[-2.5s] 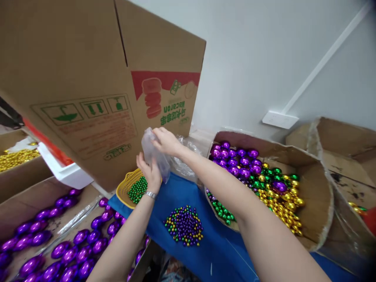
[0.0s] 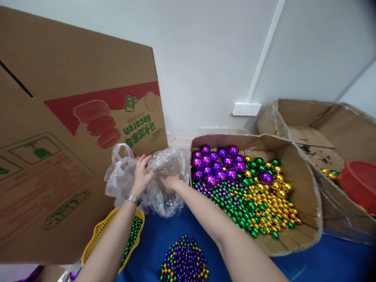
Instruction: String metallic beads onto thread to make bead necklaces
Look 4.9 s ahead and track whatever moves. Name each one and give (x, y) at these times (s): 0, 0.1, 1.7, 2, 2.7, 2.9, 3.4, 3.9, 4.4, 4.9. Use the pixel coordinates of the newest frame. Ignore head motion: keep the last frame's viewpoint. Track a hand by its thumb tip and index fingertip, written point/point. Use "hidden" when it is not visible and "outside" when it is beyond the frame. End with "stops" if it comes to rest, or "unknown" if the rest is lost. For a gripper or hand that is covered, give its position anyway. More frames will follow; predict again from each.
handful of small gold beads: hidden hidden hidden hidden hidden (173, 175) (183, 248) hidden hidden hidden
pile of small mixed-color beads: (184, 262) (184, 262) (184, 262) (184, 262) (184, 262) (184, 262) (184, 262) (182, 266) (180, 270) (185, 268)

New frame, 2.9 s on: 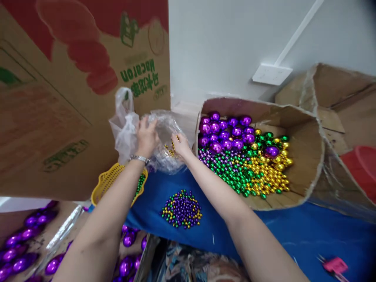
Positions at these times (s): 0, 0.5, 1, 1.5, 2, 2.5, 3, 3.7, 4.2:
handful of small gold beads: (178, 139) (183, 200) hidden hidden hidden hidden hidden hidden hidden
handful of small green beads: hidden hidden hidden hidden hidden hidden (121, 199) (153, 200) hidden
left hand: (155, 133)/(158, 121) (177, 168)/(174, 151) (197, 231)/(176, 213) (196, 228)/(173, 212) (199, 231)/(178, 209) (196, 231)/(179, 210) (195, 231)/(177, 210) (195, 229)/(172, 211) (196, 229)/(173, 211)
right hand: (173, 137)/(170, 141) (180, 207)/(181, 205) (181, 215)/(177, 211) (184, 207)/(178, 206) (190, 194)/(184, 195) (118, 203)/(116, 191) (130, 203)/(122, 199) (151, 209)/(146, 210) (184, 217)/(178, 216)

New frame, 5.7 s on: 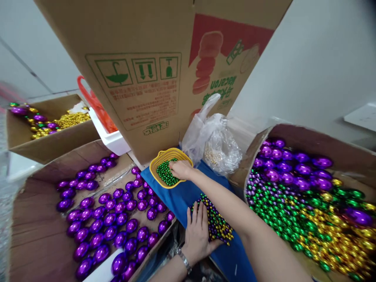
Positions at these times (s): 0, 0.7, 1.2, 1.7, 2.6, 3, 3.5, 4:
handful of small green beads: hidden hidden hidden hidden hidden (179, 168) (228, 214) hidden
right hand: (172, 171)/(172, 168) outside outside (270, 269)/(259, 261) (258, 264)/(248, 259) (264, 268)/(253, 261) (270, 274)/(258, 265) (277, 274)/(271, 262)

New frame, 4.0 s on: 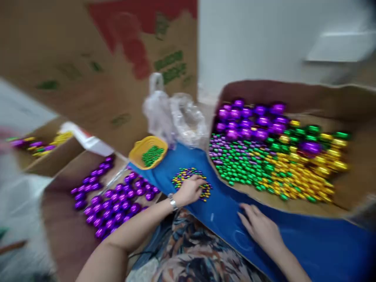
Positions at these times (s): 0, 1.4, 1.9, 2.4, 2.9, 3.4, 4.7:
needle with white thread: hidden (240, 203) (218, 200) (213, 198) (213, 197) (211, 196) (212, 202)
left hand: (200, 188)/(207, 184) (209, 200)/(215, 196) (197, 201)/(201, 194) (203, 200)/(207, 193) (205, 199)/(210, 191) (206, 200)/(211, 192) (204, 202)/(209, 195)
right hand: (240, 213)/(238, 207) (252, 220)/(245, 213) (226, 212)/(220, 204) (221, 209)/(215, 200) (221, 208)/(215, 200) (218, 208)/(212, 196) (220, 215)/(213, 206)

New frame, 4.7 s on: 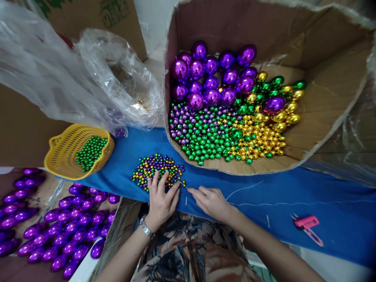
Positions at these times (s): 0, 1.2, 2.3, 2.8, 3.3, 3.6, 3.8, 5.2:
needle with white thread: (186, 187) (189, 176) (187, 175) (187, 182) (185, 183) (184, 183) (186, 184) (182, 186)
left hand: (177, 191)/(181, 183) (180, 178)/(182, 168) (179, 180)/(183, 172) (174, 185)/(177, 178) (172, 187)/(175, 182) (173, 188)/(176, 182) (175, 187)/(177, 181) (171, 188)/(174, 180)
right hand: (196, 197)/(188, 190) (196, 185)/(190, 178) (195, 184)/(186, 174) (195, 193)/(189, 183) (194, 194)/(188, 186) (192, 194)/(185, 185) (193, 193)/(187, 184) (189, 197)/(184, 187)

